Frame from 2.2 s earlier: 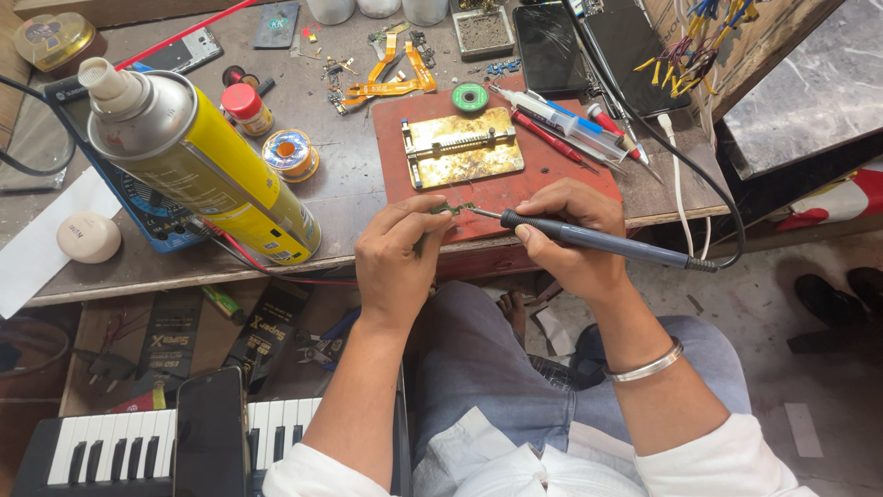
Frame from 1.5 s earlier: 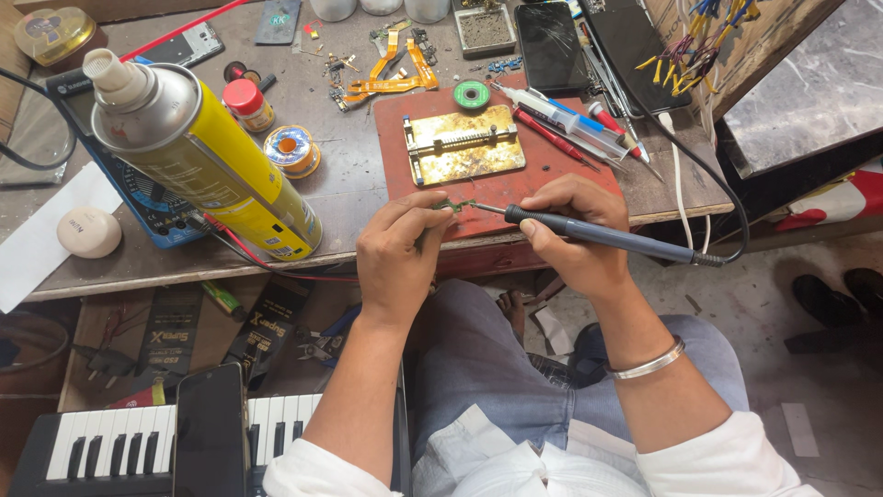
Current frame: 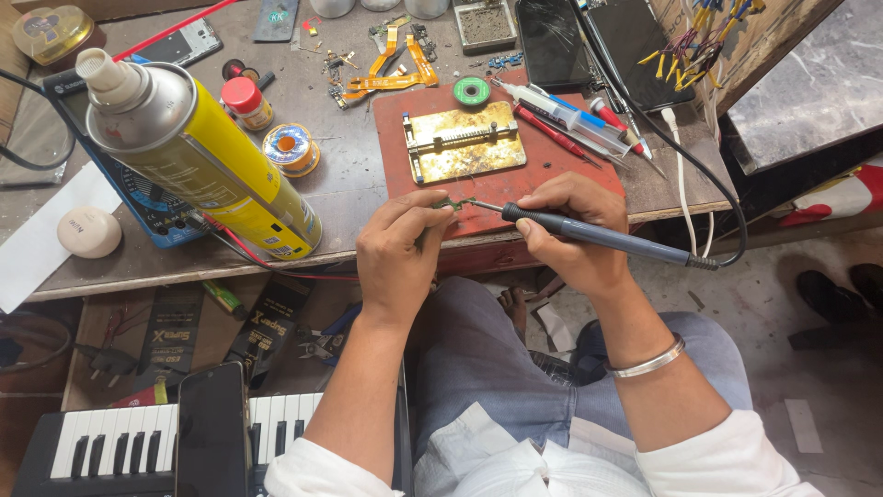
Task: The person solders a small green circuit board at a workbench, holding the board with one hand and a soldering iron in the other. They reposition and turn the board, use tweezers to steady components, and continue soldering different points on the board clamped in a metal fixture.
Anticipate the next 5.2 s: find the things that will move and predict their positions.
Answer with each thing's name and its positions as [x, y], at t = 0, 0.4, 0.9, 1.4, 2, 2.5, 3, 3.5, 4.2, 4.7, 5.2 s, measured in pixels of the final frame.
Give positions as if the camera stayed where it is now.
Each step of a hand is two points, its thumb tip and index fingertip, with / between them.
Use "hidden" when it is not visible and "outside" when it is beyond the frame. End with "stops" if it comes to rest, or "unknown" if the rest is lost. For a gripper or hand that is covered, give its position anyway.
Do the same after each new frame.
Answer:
blue-gray soldering iron: [593, 233] [597, 234] [598, 219] [602, 188] [599, 187] [594, 181] [600, 179] [608, 39] outside outside outside
left hand: [449, 216]/[445, 211] [449, 216]/[445, 212] [447, 212]/[442, 206] [446, 207]/[441, 199] [446, 202]/[441, 192] [452, 202]/[448, 189] [468, 183]/[461, 177] [453, 219]/[449, 212] [456, 221]/[451, 214] [456, 223]/[450, 215] [458, 214]/[450, 207]
right hand: [525, 221]/[528, 206] [528, 223]/[531, 208] [531, 209]/[533, 195] [530, 169]/[527, 160] [522, 159]/[518, 154] [530, 153]/[524, 146] [545, 163]/[536, 156] [559, 40]/[556, 20] outside outside [502, 11]/outside

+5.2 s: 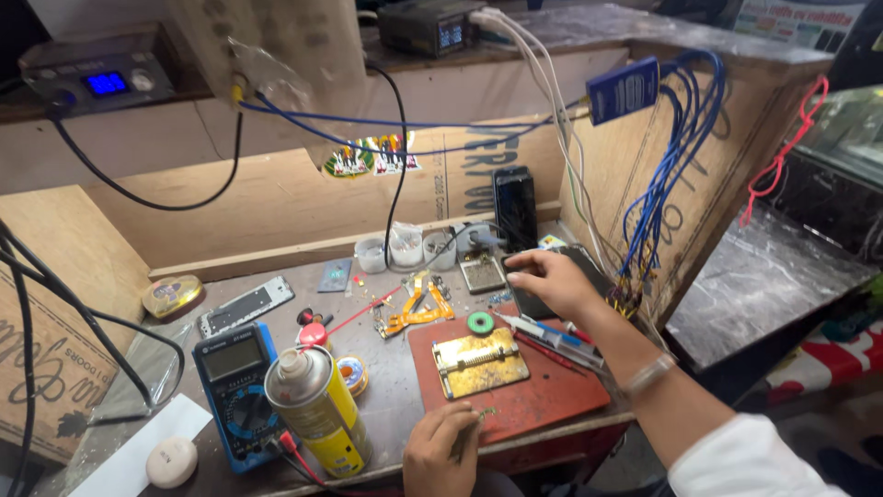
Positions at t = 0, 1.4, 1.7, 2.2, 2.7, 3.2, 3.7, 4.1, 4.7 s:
small green circuit board: [484, 413] [474, 414] [476, 414] [473, 414] [450, 410] [459, 408] [462, 410] stops
brass circuit board clamp fixture: [480, 363] [480, 363] [480, 363] [482, 362] [502, 379] [487, 376] stops
green desoldering wick spool: [480, 323] [480, 323] [480, 323] [480, 323] [480, 323] [480, 323] [473, 311] stops
left hand: [478, 419]/[471, 413] [471, 422]/[464, 406] [474, 424]/[466, 406] [474, 423]/[448, 392] [459, 419]/[419, 397] [464, 419]/[426, 395] [466, 419]/[430, 393] [468, 419]/[437, 394] [473, 421]/[445, 396]
right hand: [496, 273]/[493, 259] [575, 352]/[570, 335] [542, 354]/[533, 339] [507, 359]/[500, 352] [530, 377]/[521, 369] [503, 347]/[500, 325] [468, 312]/[459, 304] [473, 316]/[466, 305] [483, 327]/[485, 321]

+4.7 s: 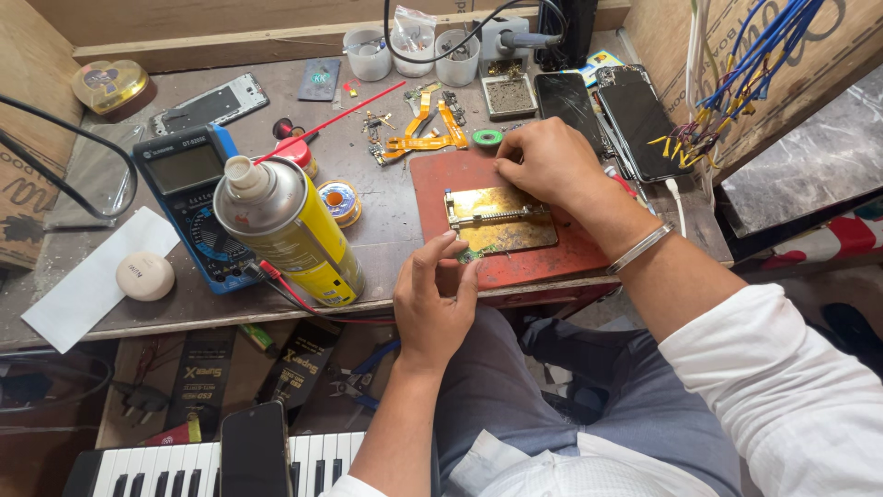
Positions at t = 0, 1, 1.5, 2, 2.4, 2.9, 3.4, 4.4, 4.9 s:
small green circuit board: [473, 254] [471, 253] [465, 247] [468, 246] [468, 246] [497, 258] [497, 264] stops
tiny silver connector: hidden hidden hidden hidden hidden hidden [547, 206] [517, 271] [514, 272]
left hand: [476, 263]/[449, 236] [473, 264]/[450, 235] [476, 249]/[447, 218] [475, 249]/[450, 218] [474, 253]/[456, 227] [486, 269]/[482, 264] [492, 279]/[490, 273] stops
right hand: [498, 163]/[502, 157] [511, 148]/[506, 141] [513, 139]/[504, 137] [530, 146]/[525, 136] [527, 155]/[525, 137] [550, 191]/[555, 187] [550, 216]/[561, 199] [522, 271]/[522, 250] [522, 278]/[517, 255]

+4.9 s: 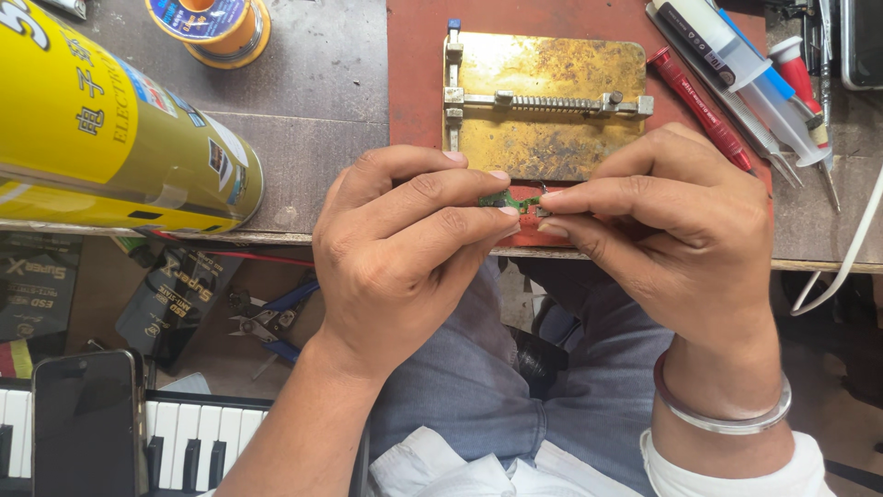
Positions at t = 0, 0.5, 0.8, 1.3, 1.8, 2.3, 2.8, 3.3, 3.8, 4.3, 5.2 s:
left hand: [504, 220]/[505, 216] [507, 217]/[508, 213] [509, 217]/[506, 213] [510, 219]/[504, 215] [505, 219]/[503, 215] [507, 219]/[505, 214] [505, 221]/[506, 214] [501, 216]/[520, 201] [494, 225]/[535, 203] [495, 226]/[533, 201] [513, 232]/[525, 205]
right hand: [555, 225]/[560, 188] [544, 223]/[551, 186] [544, 219]/[554, 182] [544, 216]/[559, 182] [545, 215]/[561, 179] [547, 217]/[555, 183] [558, 212]/[570, 171] [555, 207]/[571, 177] [562, 205]/[575, 196] [558, 204]/[575, 189] [554, 213]/[564, 186]

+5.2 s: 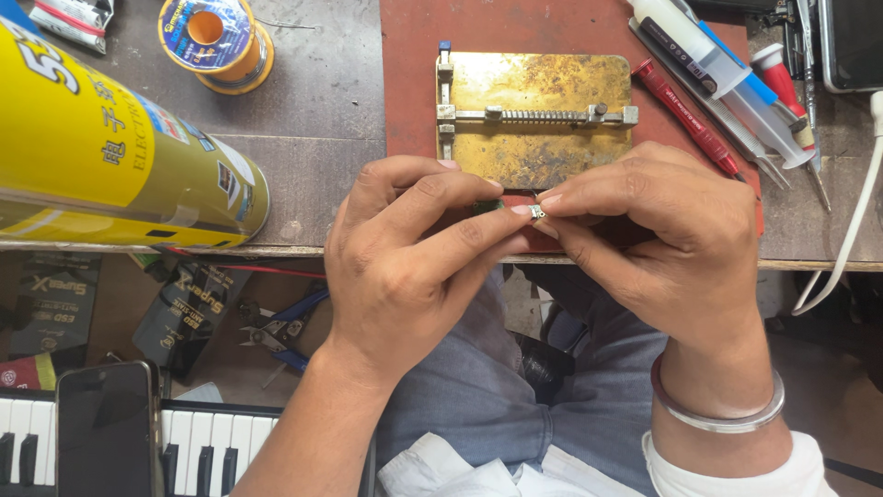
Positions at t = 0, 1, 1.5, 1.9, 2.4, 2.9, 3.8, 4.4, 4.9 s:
tiny silver connector: [535, 213] [525, 221] [523, 218] hidden hidden hidden [511, 225] [513, 225] [513, 216]
left hand: [509, 240]/[519, 213] [506, 225]/[511, 218] [507, 225]/[508, 218] [505, 226]/[511, 215] [507, 225]/[505, 214] [506, 229]/[508, 219] [497, 227]/[494, 212] [487, 220]/[488, 206] [487, 218]/[490, 192]
right hand: [549, 220]/[556, 194] [549, 224]/[550, 202] [542, 228]/[547, 208] [542, 224]/[549, 205] [540, 228]/[548, 210] [537, 240]/[545, 223] [546, 237]/[554, 215] [542, 242]/[547, 216] [549, 218]/[545, 197]

